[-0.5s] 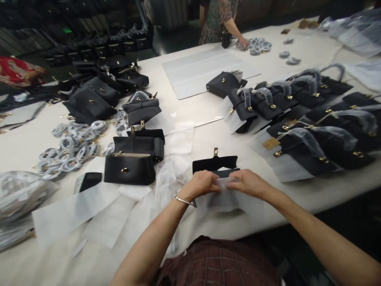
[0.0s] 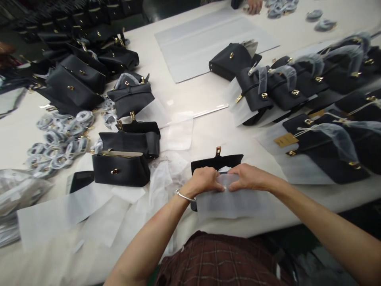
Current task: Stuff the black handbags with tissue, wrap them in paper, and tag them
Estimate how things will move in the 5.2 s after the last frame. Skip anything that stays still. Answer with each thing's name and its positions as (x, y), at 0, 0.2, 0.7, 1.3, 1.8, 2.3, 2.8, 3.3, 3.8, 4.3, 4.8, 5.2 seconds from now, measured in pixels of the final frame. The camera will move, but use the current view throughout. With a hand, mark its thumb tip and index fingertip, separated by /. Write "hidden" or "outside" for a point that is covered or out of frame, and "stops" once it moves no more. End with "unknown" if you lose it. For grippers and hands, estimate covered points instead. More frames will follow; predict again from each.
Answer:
black handbag with gold clasp: (217, 175) (218, 175) (218, 181) (218, 182) (218, 182) (218, 179) (218, 179) (218, 177) (218, 178) (218, 181) stops
white wrapping sheet: (229, 198) (234, 209) (231, 218) (232, 222) (230, 221) (230, 202) (229, 202) (231, 204) (230, 202) (231, 199) stops
left hand: (225, 191)/(216, 186) (220, 197)/(214, 195) (215, 213)/(213, 210) (214, 211)/(210, 210) (216, 209)/(210, 207) (223, 190)/(218, 186) (222, 188)/(218, 185) (224, 191)/(217, 187) (223, 192)/(217, 187) (224, 192)/(226, 186) (222, 198)/(224, 190) (222, 195)/(219, 197)
right hand: (230, 190)/(235, 186) (225, 177)/(231, 189) (219, 189)/(229, 198) (226, 191)/(229, 194) (224, 184)/(232, 193) (229, 189)/(235, 189) (227, 189)/(233, 187) (227, 189)/(232, 187) (228, 188)/(230, 187) (227, 187)/(225, 181) (223, 189)/(222, 181) (231, 182)/(223, 172)

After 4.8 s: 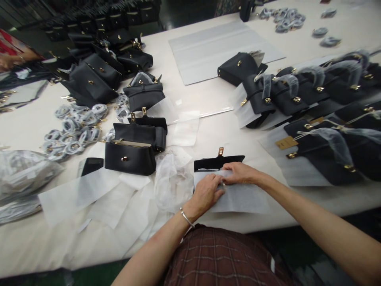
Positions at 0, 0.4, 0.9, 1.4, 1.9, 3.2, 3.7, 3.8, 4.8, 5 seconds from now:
black handbag with gold clasp: (220, 176) (220, 177) (221, 177) (221, 177) (220, 182) (219, 180) (220, 180) (219, 180) (219, 188) (221, 182)
white wrapping sheet: (230, 192) (229, 192) (225, 187) (228, 188) (228, 190) (220, 188) stops
left hand: (222, 191)/(225, 183) (223, 188)/(220, 191) (227, 209)/(227, 191) (233, 218)/(229, 189) (235, 216)/(228, 188) (221, 181)/(223, 174) stops
right hand: (224, 182)/(223, 176) (232, 176)/(225, 168) (232, 187)/(229, 178) (226, 154)/(228, 144) (224, 164)/(221, 161) (228, 174)/(225, 170) stops

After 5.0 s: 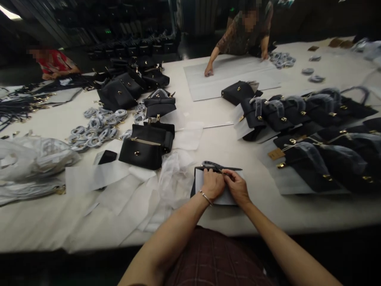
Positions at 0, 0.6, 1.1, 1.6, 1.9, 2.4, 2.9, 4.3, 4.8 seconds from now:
white wrapping sheet: (217, 188) (222, 195) (219, 195) (219, 194) (220, 195) (220, 192) (219, 193) (221, 196) (222, 195)
left hand: (222, 180)/(219, 182) (219, 207)/(220, 188) (224, 187)/(218, 187) (226, 191)/(218, 191) (221, 205)/(217, 196) (224, 186)/(221, 190) (223, 182)/(220, 184) (217, 207)/(218, 190) (217, 208)/(218, 192)
right hand: (223, 175)/(222, 172) (223, 188)/(220, 184) (225, 183)/(225, 179) (225, 182)/(225, 179) (224, 184)/(224, 181) (225, 183)/(224, 179) (227, 183)/(224, 179) (223, 192)/(219, 190) (223, 197)/(217, 193)

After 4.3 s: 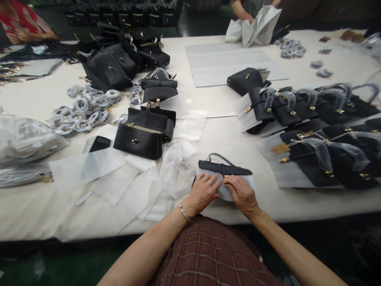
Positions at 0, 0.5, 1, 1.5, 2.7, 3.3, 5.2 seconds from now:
black handbag with gold clasp: (224, 180) (224, 179) (222, 182) (221, 182) (221, 181) (224, 184) (246, 158)
white wrapping sheet: (224, 187) (226, 186) (226, 189) (225, 188) (228, 193) (227, 192) (239, 169)
left hand: (220, 197)/(222, 181) (219, 197)/(222, 182) (221, 197)/(223, 183) (221, 193)/(226, 186) (220, 198)/(220, 184) (204, 181)/(198, 173) (163, 172)/(169, 165)
right hand: (228, 184)/(224, 181) (227, 188)/(221, 184) (227, 179)/(224, 184) (228, 180)/(226, 181) (227, 183)/(226, 186) (225, 162)/(228, 165) (183, 179)/(177, 167)

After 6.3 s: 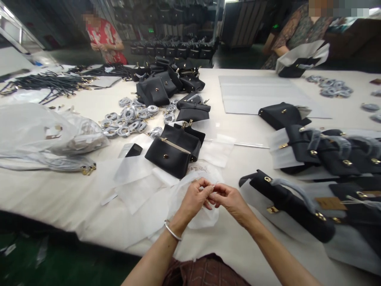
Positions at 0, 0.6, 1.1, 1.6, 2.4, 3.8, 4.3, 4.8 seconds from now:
black handbag with gold clasp: (287, 205) (287, 205) (291, 206) (290, 205) (287, 203) (293, 197) stops
white wrapping sheet: (275, 216) (275, 216) (265, 209) (261, 204) hidden (279, 203) stops
brown hang tag with string: (208, 200) (211, 194) (261, 208) (272, 203) hidden (265, 182) (264, 182) (256, 180)
left hand: (215, 185)/(211, 189) (241, 198)/(240, 202) (273, 173)/(283, 174) (269, 180)/(275, 184) (270, 188)/(273, 191) (261, 181)/(256, 185) (256, 187)/(257, 189) (258, 182)/(250, 175)
right hand: (209, 193)/(208, 191) (253, 203)/(253, 209) (284, 187)/(282, 185) (280, 181)/(271, 185) (270, 185)/(260, 185) (272, 183)/(272, 189) (270, 184)/(267, 188) (261, 186)/(259, 193)

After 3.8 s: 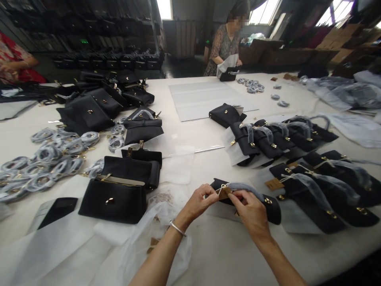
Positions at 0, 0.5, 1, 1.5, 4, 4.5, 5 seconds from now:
black handbag with gold clasp: (247, 203) (247, 203) (247, 203) (236, 201) hidden hidden hidden
brown hang tag with string: (224, 193) (222, 195) (216, 193) (200, 181) hidden hidden hidden
black handbag with tissue sticking out: (226, 115) (226, 115) (226, 115) (226, 115) (226, 115) (227, 145) (231, 200)
left hand: (219, 196)/(216, 201) (215, 206)/(218, 206) (217, 196)/(211, 188) (194, 179)/(193, 182) (243, 163)/(241, 154) unknown
right hand: (230, 192)/(232, 196) (227, 196)/(228, 197) (221, 200)/(222, 206) (246, 201)/(244, 189) (241, 112)/(243, 110) unknown

